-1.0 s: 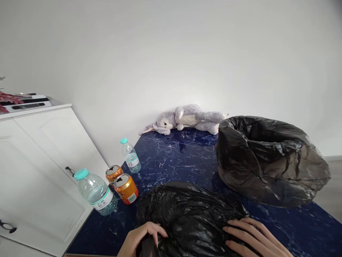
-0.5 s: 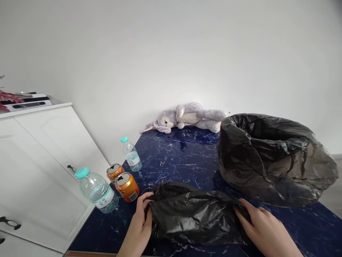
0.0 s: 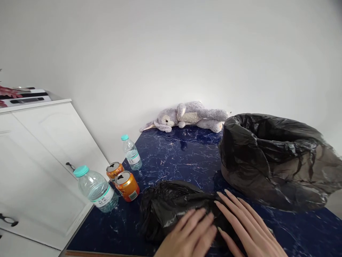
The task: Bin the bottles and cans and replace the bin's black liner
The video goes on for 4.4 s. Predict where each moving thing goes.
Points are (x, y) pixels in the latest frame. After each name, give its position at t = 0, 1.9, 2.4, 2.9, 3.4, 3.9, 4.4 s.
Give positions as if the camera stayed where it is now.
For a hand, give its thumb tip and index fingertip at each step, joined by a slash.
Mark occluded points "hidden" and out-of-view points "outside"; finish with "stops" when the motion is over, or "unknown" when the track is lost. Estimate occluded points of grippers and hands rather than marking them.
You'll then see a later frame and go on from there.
loose black plastic trash bag: (184, 211) (235, 220) (225, 218) (222, 215) (213, 201) (197, 159) (206, 152)
left hand: (210, 248)/(218, 219) (233, 248)/(237, 215) outside/(220, 216) (200, 203)/(201, 187) (188, 188)/(185, 176) (171, 169)/(172, 169) (173, 172)/(175, 173)

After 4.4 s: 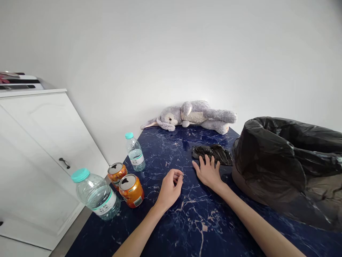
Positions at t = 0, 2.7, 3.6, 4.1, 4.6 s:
loose black plastic trash bag: (213, 153) (223, 150) stops
left hand: (182, 175)/(183, 176) (185, 185)/(188, 187) (187, 187)/(190, 188) (187, 188)/(191, 189) (190, 190)/(195, 192)
right hand: (194, 163)/(201, 157) (240, 221)/(237, 228) (225, 213)/(226, 225) stops

